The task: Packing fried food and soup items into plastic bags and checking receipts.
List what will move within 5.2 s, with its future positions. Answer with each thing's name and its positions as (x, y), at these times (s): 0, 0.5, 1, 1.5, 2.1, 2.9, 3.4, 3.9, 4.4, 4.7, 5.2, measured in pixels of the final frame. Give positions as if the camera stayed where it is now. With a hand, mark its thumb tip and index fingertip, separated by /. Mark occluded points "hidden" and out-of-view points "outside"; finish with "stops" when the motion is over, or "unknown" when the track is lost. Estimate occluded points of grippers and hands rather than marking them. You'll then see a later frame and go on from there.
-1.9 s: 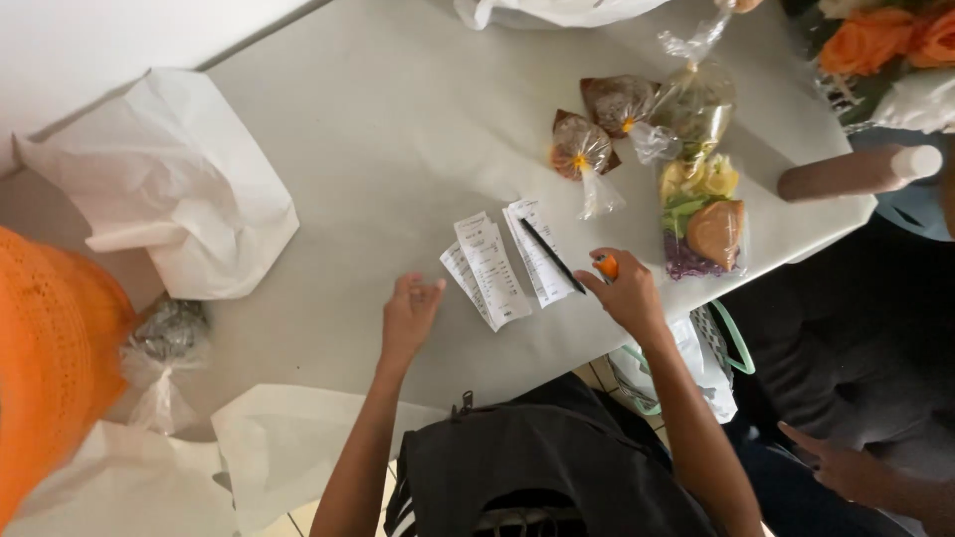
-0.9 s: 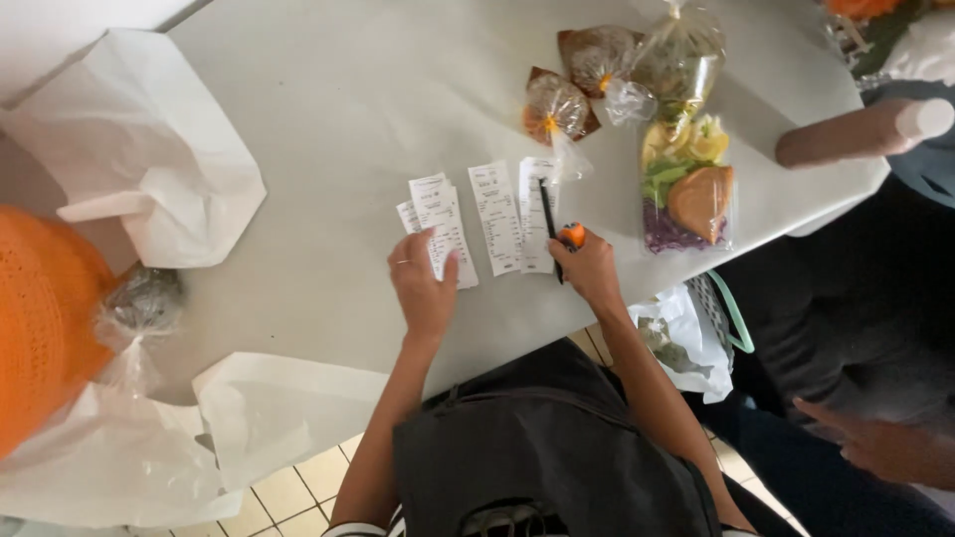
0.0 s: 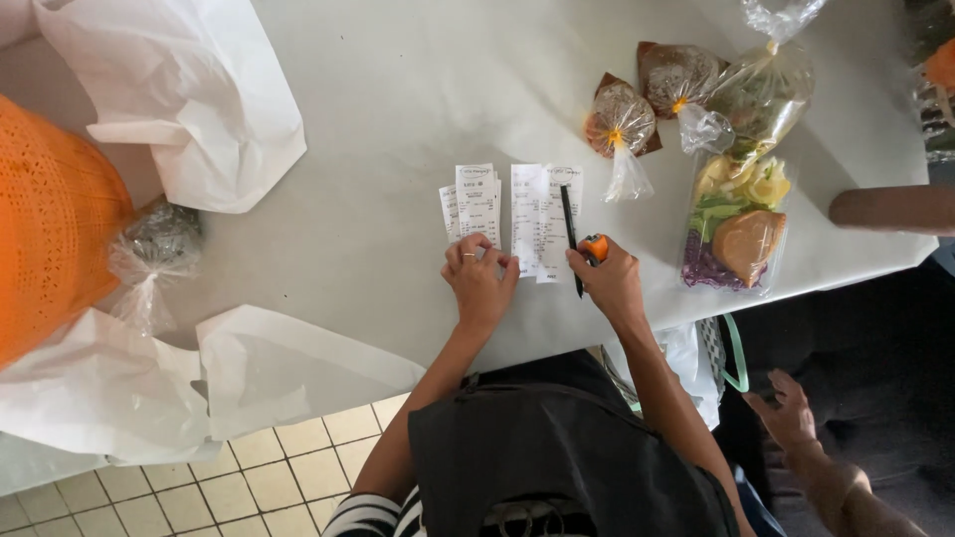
orange and grey stapler: (594, 249) (587, 245) (496, 256) (534, 245) (567, 245) (551, 249) (558, 235) (466, 216) (503, 238) stops
receipt with handwritten notes: hidden hidden hidden (476, 227) (474, 233) (466, 230) (458, 231) (454, 237) (470, 264) stops
receipt with circled handwriting: (477, 209) (482, 221) (470, 236) (497, 226) (536, 216) (518, 224) (511, 245) stops
left hand: (515, 264)/(506, 266) (458, 255)/(442, 237) (450, 267)/(447, 255) (452, 264)/(450, 256) (479, 273)/(461, 266) (480, 272)/(451, 265) (452, 270)/(420, 247) (459, 266)/(429, 243) (396, 282)/(360, 267) (340, 339)/(310, 334) outside
right hand: (569, 253)/(581, 255) (558, 248)/(584, 228) (480, 267)/(497, 258) (509, 260)/(525, 270) (542, 258)/(554, 269) (528, 265)/(539, 259) (534, 236)/(556, 230) (464, 228)/(465, 204) (522, 233)/(527, 215) (516, 232)/(523, 247) (253, 454)/(239, 448)

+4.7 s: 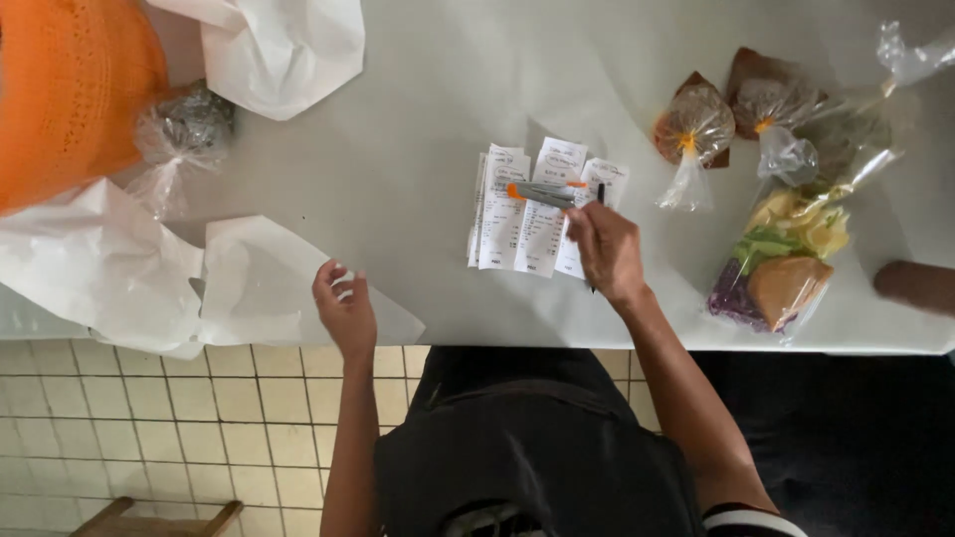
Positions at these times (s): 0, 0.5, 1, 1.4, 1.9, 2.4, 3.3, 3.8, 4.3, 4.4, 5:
white plastic carrier bag: (284, 286) (284, 286) (284, 286) (284, 286) (284, 286) (284, 286) (284, 286) (284, 286) (312, 311) (317, 316) (130, 298)
clear bag of greens with yellow tie: hidden hidden hidden hidden outside (164, 269) (403, 191) stops
clear bag of dark greens: (187, 125) (187, 125) (187, 125) (187, 125) (187, 125) (187, 125) (203, 197) (212, 235) (250, 246) stops
left hand: (360, 274)/(331, 262) (175, 456)/(160, 465) (137, 494)/(124, 503) (93, 421)/(84, 419) outside (60, 273)/(93, 260) (72, 361)/(81, 348) outside (316, 348)/(314, 343) (342, 342)/(348, 360) (112, 313)/(122, 330)
right hand: (572, 213)/(575, 231) (251, 364)/(240, 355) outside outside (326, 433)/(338, 415) (553, 326)/(558, 310) (249, 206)/(206, 139) (238, 137)/(247, 129) (346, 294)/(360, 275) (338, 315)/(352, 304) (114, 305)/(119, 294)

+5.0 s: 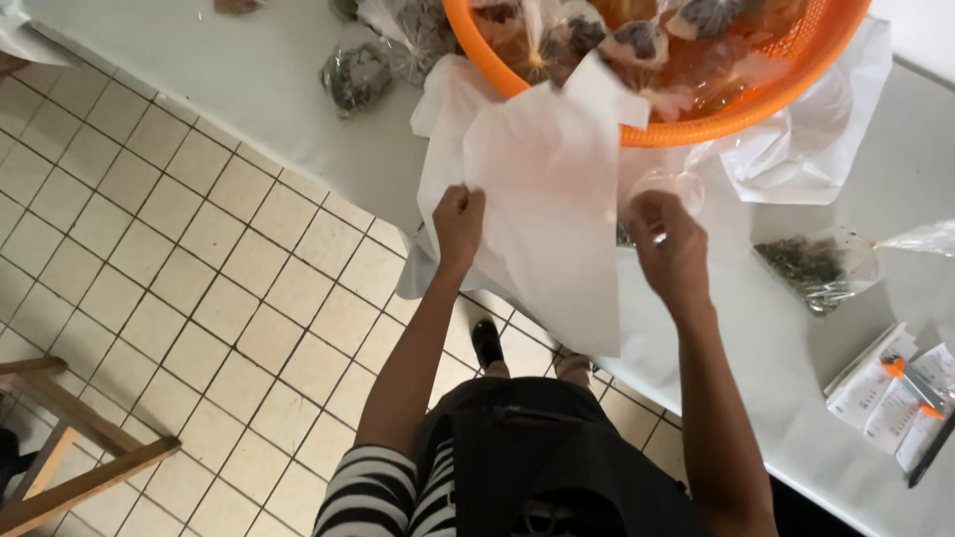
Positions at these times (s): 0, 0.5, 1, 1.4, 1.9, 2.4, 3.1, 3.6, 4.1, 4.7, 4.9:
white plastic carrier bag: (545, 201) (549, 247) (518, 287) (540, 294) (699, 345) (764, 387) (672, 357) (690, 323) (682, 353) (758, 343) (755, 290)
left hand: (485, 199)/(474, 217) (493, 296)/(480, 299) (446, 316)/(434, 318) (464, 301)/(450, 302) unknown
right hand: (631, 207)/(641, 201) (631, 202)/(629, 178) (596, 304)/(569, 274) (620, 283)/(595, 283) (719, 365)/(691, 361) (764, 415)/(746, 411) (701, 354)/(699, 370) (707, 354)/(702, 360) (724, 377)/(737, 381) (819, 301)/(812, 302) (869, 239)/(879, 238)

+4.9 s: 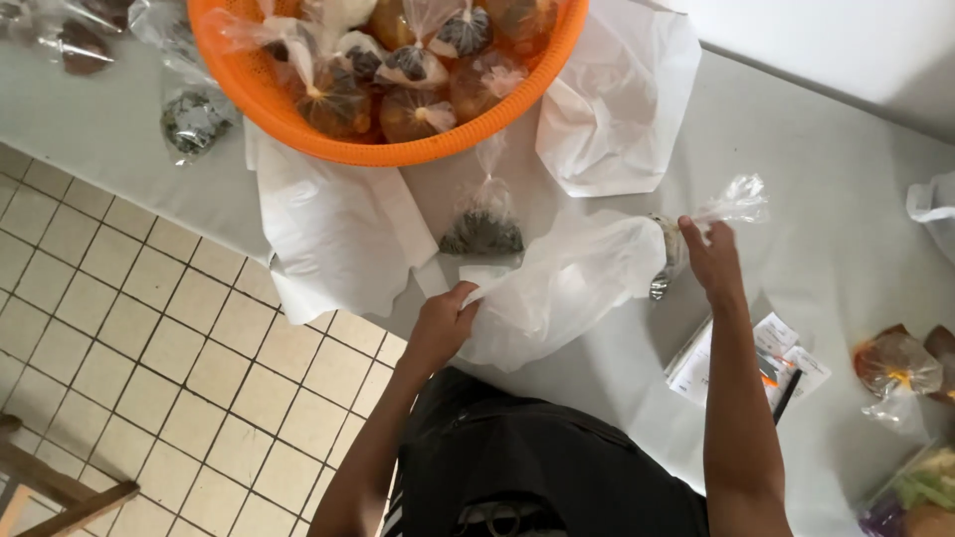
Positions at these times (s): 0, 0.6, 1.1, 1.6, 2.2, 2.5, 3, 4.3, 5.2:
black pen: (786, 397) (786, 397) (786, 397) (786, 397) (786, 397) (786, 397) (786, 397) (786, 397) (729, 378)
white plastic carrier bag: (560, 283) (625, 255) (598, 264) (593, 291) (599, 259) (610, 279) (588, 295) (810, 136) (772, 188)
clear bag of greens with yellow tie: (664, 251) (667, 261) (641, 253) (634, 277) (624, 263) (640, 268) hidden hidden hidden
clear bag of orange soup: (519, 15) (519, 15) (519, 15) (509, 26) (551, 28) outside (646, 264) (819, 116) hidden
receipt with handwritten notes: (692, 370) (692, 370) (692, 370) (692, 370) (692, 370) (692, 370) (692, 370) (692, 370) (687, 337)
left hand: (479, 303)/(480, 294) (608, 249)/(618, 235) (510, 256)/(534, 249) (514, 277)/(538, 271) (528, 260)/(554, 259) (523, 268)/(550, 266) (544, 262)/(567, 258) (768, 34)/(741, 68) (652, 338)/(672, 314)
right hand: (690, 222)/(704, 220) (683, 252)/(655, 250) (569, 129)/(575, 123) outside (566, 43)/(583, 26) outside (698, 206)/(686, 214) unknown

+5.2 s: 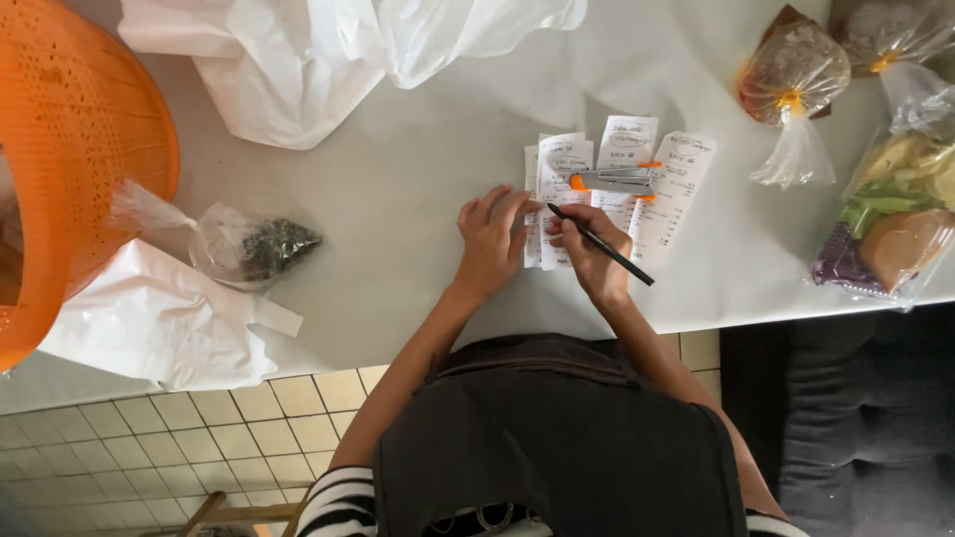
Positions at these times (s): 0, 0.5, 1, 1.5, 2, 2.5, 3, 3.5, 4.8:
orange and grey stapler: (615, 180) (615, 180) (615, 180) (615, 180) (672, 128) outside outside outside outside
black pen: (600, 245) (584, 263) (623, 243) (674, 189) (660, 211) stops
white plastic carrier bag: (448, 33) (448, 33) (448, 33) (448, 33) (448, 33) (448, 33) outside outside outside
receipt with handwritten notes: (563, 197) (559, 193) (564, 199) (560, 203) (480, 182) (652, 42) outside outside outside
left hand: (524, 228)/(524, 194) (521, 222)/(520, 191) (557, 263)/(537, 259) (536, 254)/(527, 254) (488, 252)/(477, 259) (418, 46)/(394, 30) outside outside outside
right hand: (566, 224)/(566, 215) (550, 232)/(563, 231) (584, 220)/(584, 216) (656, 216)/(686, 199) (652, 133)/(637, 117) (668, 49)/(683, 28) outside outside outside

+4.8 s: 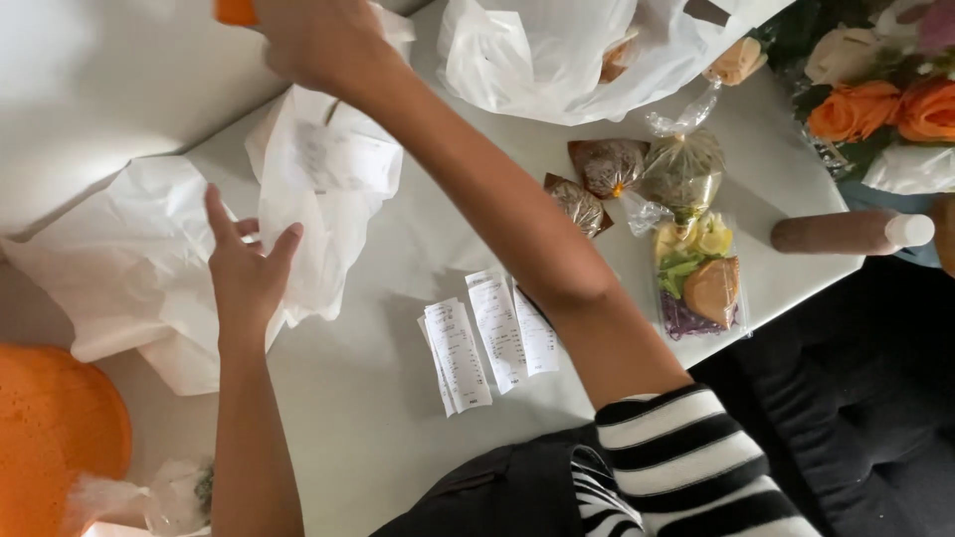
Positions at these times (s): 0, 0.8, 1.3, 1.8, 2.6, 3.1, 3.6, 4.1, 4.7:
orange and grey stapler: (236, 10) (456, 224) (550, 316) (549, 315) (550, 307) stops
white plastic carrier bag: (321, 201) hidden hidden hidden hidden hidden (275, 249) stops
receipt with circled handwriting: (497, 331) (497, 331) (497, 331) (470, 325) (464, 330) (395, 396) (282, 511) (260, 536) outside
left hand: (289, 226)/(218, 185) (295, 204)/(293, 203) (450, 306)/(433, 297) (462, 298)/(453, 304) (446, 296)/(441, 305) (389, 317)/(393, 324) (301, 392)/(313, 394) (283, 408)/(297, 410) (274, 418)/(290, 416)

